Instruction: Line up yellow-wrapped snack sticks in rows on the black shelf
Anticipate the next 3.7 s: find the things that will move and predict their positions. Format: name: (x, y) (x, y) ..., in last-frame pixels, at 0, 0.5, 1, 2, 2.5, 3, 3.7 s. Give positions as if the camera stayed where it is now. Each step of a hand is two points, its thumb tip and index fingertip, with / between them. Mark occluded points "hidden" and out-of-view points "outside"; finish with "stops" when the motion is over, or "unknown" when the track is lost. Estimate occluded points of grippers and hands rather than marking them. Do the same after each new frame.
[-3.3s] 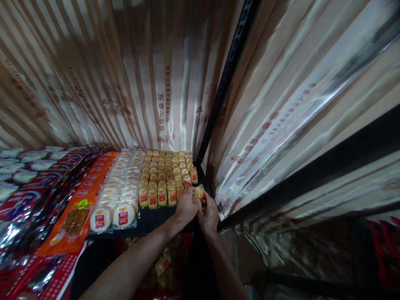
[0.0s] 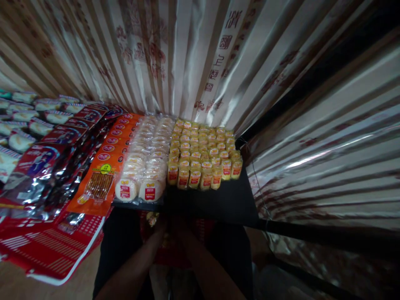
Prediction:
yellow-wrapped snack stick: hidden hidden hidden (221, 209) (237, 185) (231, 177) (227, 177)

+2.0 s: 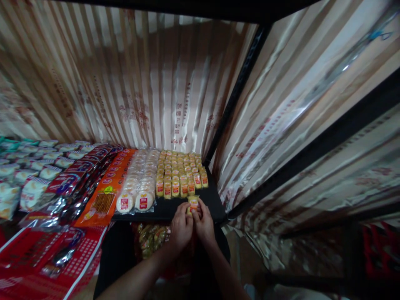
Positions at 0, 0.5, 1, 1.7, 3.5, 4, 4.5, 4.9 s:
yellow-wrapped snack stick: (194, 204) (204, 189) (200, 184) stops
left hand: (188, 215)/(191, 205) (204, 201)/(202, 193) (204, 197)/(201, 189) (204, 196)/(202, 190) (145, 236)/(148, 237) (153, 246)/(157, 245) (164, 246)/(168, 243) (178, 236)/(179, 232)
right hand: (195, 210)/(197, 199) (206, 191)/(209, 185) (203, 187)/(204, 183) (203, 194)/(202, 186) unknown

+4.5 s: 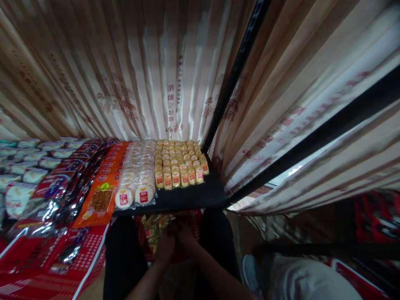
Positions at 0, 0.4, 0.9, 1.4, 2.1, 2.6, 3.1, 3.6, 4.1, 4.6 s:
yellow-wrapped snack stick: hidden (184, 219) (202, 195) (211, 183) (211, 180) (213, 181) (212, 173) (208, 171) stops
left hand: (169, 235)/(173, 231) (183, 225)/(183, 220) (201, 198)/(197, 190) (209, 184)/(209, 177) (207, 181)/(206, 179) (214, 184)/(212, 186) (210, 186)/(211, 180) (210, 184)/(213, 178) (207, 182)/(208, 176) (207, 182)/(210, 178)
right hand: (176, 227)/(171, 225) (189, 223)/(185, 215) (209, 198)/(208, 197) (215, 189)/(216, 180) (218, 183)/(227, 175) (220, 180)/(225, 174) (217, 173)/(220, 165) (213, 171)/(213, 164) (210, 171)/(208, 164) (210, 173)/(212, 167)

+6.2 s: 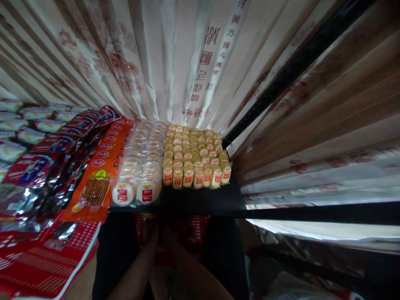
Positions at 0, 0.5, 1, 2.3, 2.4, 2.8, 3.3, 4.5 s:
yellow-wrapped snack stick: hidden hidden hidden (238, 149) (238, 144) (233, 136) (226, 140) (229, 142)

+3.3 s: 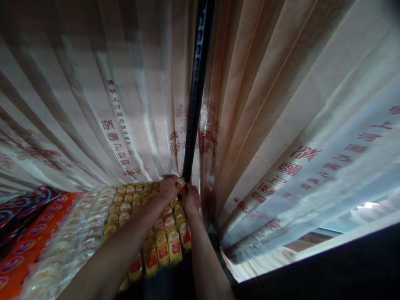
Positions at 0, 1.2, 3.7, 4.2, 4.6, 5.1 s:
left hand: (178, 184)/(179, 182) (180, 191)/(182, 192) unknown
right hand: (186, 189)/(185, 184) (186, 194)/(181, 191) unknown

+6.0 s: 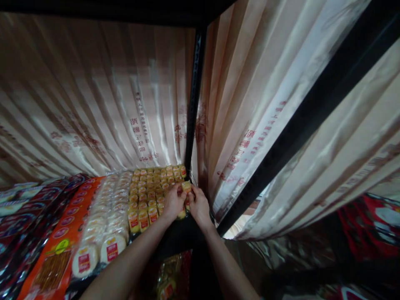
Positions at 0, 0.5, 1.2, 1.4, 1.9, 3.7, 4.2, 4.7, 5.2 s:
yellow-wrapped snack stick: (186, 188) (189, 169) (186, 172) (186, 171) (187, 173) (183, 174) stops
left hand: (185, 193)/(186, 187) (188, 171)/(188, 168) (184, 173)/(184, 170) (185, 172)/(183, 170) (184, 170)/(184, 168) (152, 292)/(158, 286) unknown
right hand: (192, 193)/(188, 184) (193, 173)/(190, 167) (191, 173)/(189, 171) (191, 173)/(187, 173) (189, 175)/(185, 175) (161, 287)/(155, 283) (159, 279)/(158, 282) (163, 283)/(157, 279) (158, 297)/(156, 278)

